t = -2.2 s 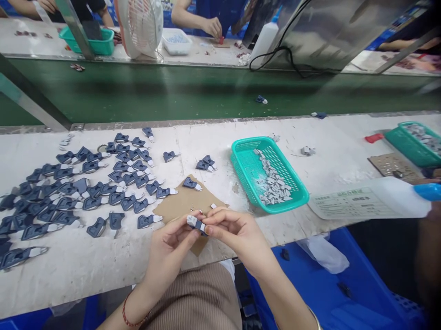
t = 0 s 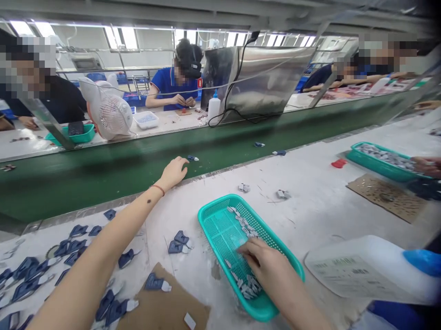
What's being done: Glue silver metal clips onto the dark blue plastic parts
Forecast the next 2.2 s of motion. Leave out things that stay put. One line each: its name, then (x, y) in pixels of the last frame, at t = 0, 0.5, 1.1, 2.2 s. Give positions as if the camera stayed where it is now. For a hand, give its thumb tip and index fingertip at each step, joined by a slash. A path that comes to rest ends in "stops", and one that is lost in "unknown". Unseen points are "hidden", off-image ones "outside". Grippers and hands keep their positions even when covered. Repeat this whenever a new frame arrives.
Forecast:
dark blue plastic part: (192, 159) (185, 160) outside outside
small silver metal clip: hidden (240, 249) outside outside
left hand: (191, 169)/(190, 163) (188, 161)/(186, 158) (89, 311)/(93, 305) outside
right hand: (250, 251)/(239, 256) (245, 249)/(238, 250) outside outside

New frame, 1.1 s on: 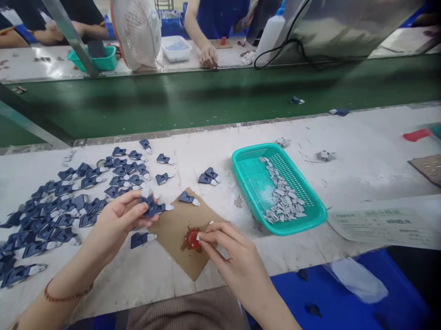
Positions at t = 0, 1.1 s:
dark blue plastic part: (149, 204) (162, 239)
small silver metal clip: (199, 237) (192, 242)
left hand: (150, 201)/(149, 199) (168, 242)/(166, 236)

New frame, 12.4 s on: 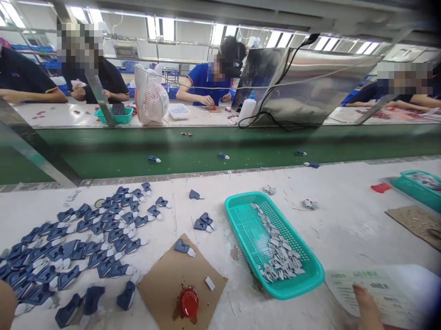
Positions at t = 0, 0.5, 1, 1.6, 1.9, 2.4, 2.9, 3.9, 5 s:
dark blue plastic part: (223, 156) (223, 156) (223, 156) (215, 155) (207, 173) (191, 205) (164, 260) (142, 310) (162, 313)
small silver metal clip: hidden hidden hidden hidden hidden hidden hidden (189, 302) (174, 316)

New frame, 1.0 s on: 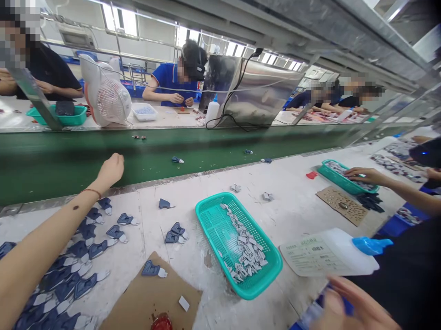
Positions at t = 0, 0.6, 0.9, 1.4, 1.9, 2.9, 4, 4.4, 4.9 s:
dark blue plastic part: (177, 160) (177, 161) (164, 186) (139, 236) (104, 320) outside outside outside (118, 323)
left hand: (129, 165)/(125, 161) (179, 166)/(178, 160) (173, 188)/(171, 190) (165, 215)/(169, 212) (132, 276)/(142, 272) outside outside outside (128, 325)/(132, 295)
right hand: (304, 271)/(300, 259) (225, 208)/(220, 210) (221, 216)/(216, 216) (218, 228)/(213, 223) (220, 227)/(212, 224) outside outside outside (213, 265)/(206, 259)

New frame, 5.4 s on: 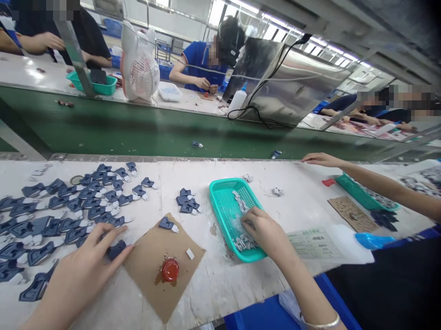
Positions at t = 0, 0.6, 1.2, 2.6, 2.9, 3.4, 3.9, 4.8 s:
dark blue plastic part: (197, 144) (193, 143) (180, 144) (140, 275) (156, 275) (156, 277) (161, 272) hidden
small silver metal clip: hidden hidden hidden (171, 267) (170, 270) (169, 279) (169, 278) hidden
left hand: (126, 244)/(126, 232) (194, 148)/(194, 141) (186, 149)/(180, 145) (151, 279)/(153, 271) (166, 279)/(167, 267) (168, 281)/(170, 268) (170, 285)/(173, 252) (156, 198)/(153, 196)
right hand: (245, 220)/(241, 224) (237, 212)/(235, 216) (239, 218)/(231, 221) (173, 267)/(167, 270) (171, 273)/(172, 267) (168, 284)/(170, 280) (167, 282)/(169, 277) (237, 221)/(232, 224)

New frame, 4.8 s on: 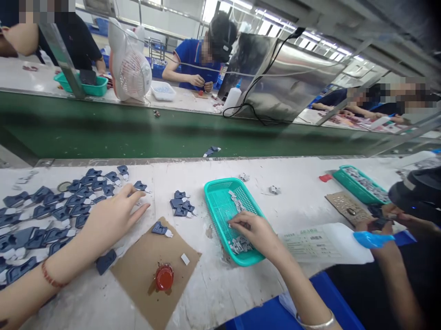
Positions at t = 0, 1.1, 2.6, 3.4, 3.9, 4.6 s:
dark blue plastic part: (214, 150) (206, 150) (96, 294) (112, 315) (126, 313) (122, 251)
dark blue plastic part: (208, 154) (208, 153) (193, 179) stops
small silver metal clip: hidden hidden (158, 274) (139, 300) hidden hidden
left hand: (146, 203)/(144, 200) (209, 157)/(209, 153) (126, 282)/(138, 260) (139, 304)/(153, 295) (156, 316)/(159, 297) (143, 235)/(148, 235)
right hand: (232, 222)/(228, 226) (236, 222)/(231, 224) (162, 275)/(159, 289) (142, 303)/(135, 308) (145, 301)/(151, 289) (245, 224)/(239, 224)

